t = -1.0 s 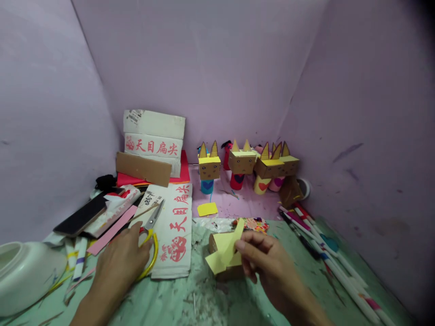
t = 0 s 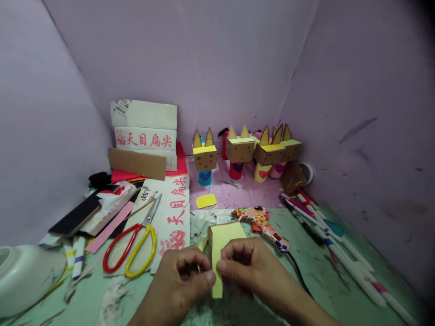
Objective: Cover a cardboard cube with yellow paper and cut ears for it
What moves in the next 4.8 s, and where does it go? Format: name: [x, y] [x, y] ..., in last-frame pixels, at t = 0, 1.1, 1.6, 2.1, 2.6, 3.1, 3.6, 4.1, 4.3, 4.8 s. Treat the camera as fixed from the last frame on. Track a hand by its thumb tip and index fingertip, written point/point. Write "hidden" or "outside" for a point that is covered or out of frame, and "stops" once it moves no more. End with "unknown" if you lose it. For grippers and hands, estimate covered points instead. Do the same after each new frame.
cardboard cube with yellow paper top: [228, 239] [230, 246] stops
pale yellow paper strip: [217, 276] [211, 242] [209, 243] [210, 243] [208, 243] [205, 251] [213, 246] [215, 246] stops
left hand: [215, 270]/[210, 280] [213, 240]/[208, 255] [214, 241]/[205, 255] [214, 242]/[204, 254] [213, 239]/[203, 253] [209, 243]/[200, 257] [196, 220]/[188, 239] [215, 228]/[210, 233] stops
right hand: [214, 266]/[220, 272] [237, 268]/[223, 217] [237, 267]/[223, 218] [238, 268]/[222, 223] [238, 267]/[221, 225] [237, 271]/[222, 225] [236, 268]/[222, 224] stops

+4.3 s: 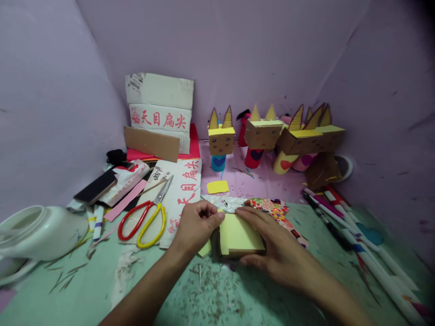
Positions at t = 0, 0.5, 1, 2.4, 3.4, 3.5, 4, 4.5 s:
cardboard cube with yellow paper top: [240, 235] [240, 236] [240, 236] [233, 237] [233, 234] [232, 234] [238, 236] [231, 235]
left hand: [226, 214]/[218, 219] [223, 214]/[218, 218] [224, 212]/[219, 216] [234, 263]/[228, 224] [228, 257]/[227, 227] [229, 256]/[228, 229] [231, 262]/[228, 226] [231, 257]/[230, 226]
right hand: [245, 256]/[236, 213] [246, 254]/[233, 213] [244, 254]/[233, 214] [234, 269]/[220, 224] [234, 248]/[220, 237] [233, 246]/[221, 234] [248, 232]/[236, 220] [231, 248]/[222, 255]

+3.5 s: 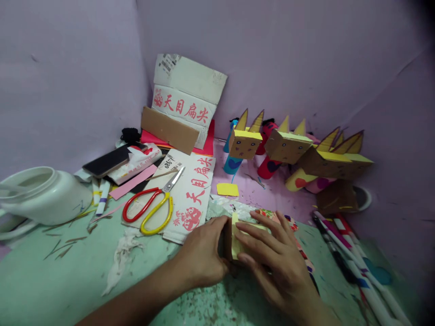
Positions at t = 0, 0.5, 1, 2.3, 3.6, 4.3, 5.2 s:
cardboard cube with yellow paper top: [243, 241] [248, 244] [243, 241] [246, 247] [257, 227] [267, 222] [240, 233]
pale yellow paper strip: [235, 237] [236, 236] [237, 237] [233, 256] [254, 215] [271, 211] [230, 225]
pale yellow paper offcut: [232, 255] [232, 255] [232, 255] [232, 255] [232, 255] [229, 235] [215, 217]
left hand: [237, 262]/[238, 234] [238, 269]/[238, 231] [239, 263]/[241, 232] [235, 230]/[229, 204] [218, 217]/[211, 201] [215, 220]/[211, 220] [203, 206]/[199, 204]
right hand: [243, 253]/[233, 239] [265, 243]/[256, 229] [244, 255]/[235, 261] [249, 272]/[242, 225] [263, 227]/[255, 217] [277, 223]/[268, 215] [253, 228]/[249, 243]

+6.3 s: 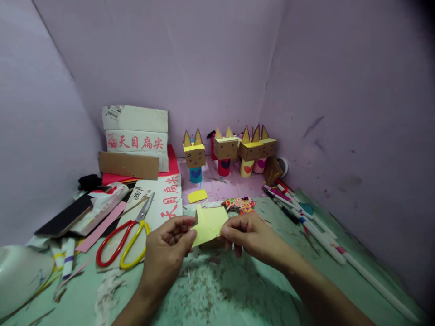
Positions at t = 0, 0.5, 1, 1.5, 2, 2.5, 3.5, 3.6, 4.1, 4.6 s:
pale yellow paper offcut: [207, 233] [212, 223] [205, 218] [213, 224] [213, 226] [213, 229] stops
left hand: [199, 228]/[194, 221] [201, 224]/[198, 217] [202, 223]/[192, 216] [205, 223]/[198, 216] [202, 222]/[198, 229] [203, 225]/[201, 231] [203, 225]/[199, 233] [203, 224]/[199, 234] [199, 219]/[191, 219] [193, 216]/[186, 208]
right hand: [220, 230]/[226, 243] [226, 224]/[229, 228] [222, 219]/[220, 215] [224, 215]/[228, 227] [224, 221]/[230, 226] [225, 229]/[233, 231] [229, 231]/[238, 233] stops

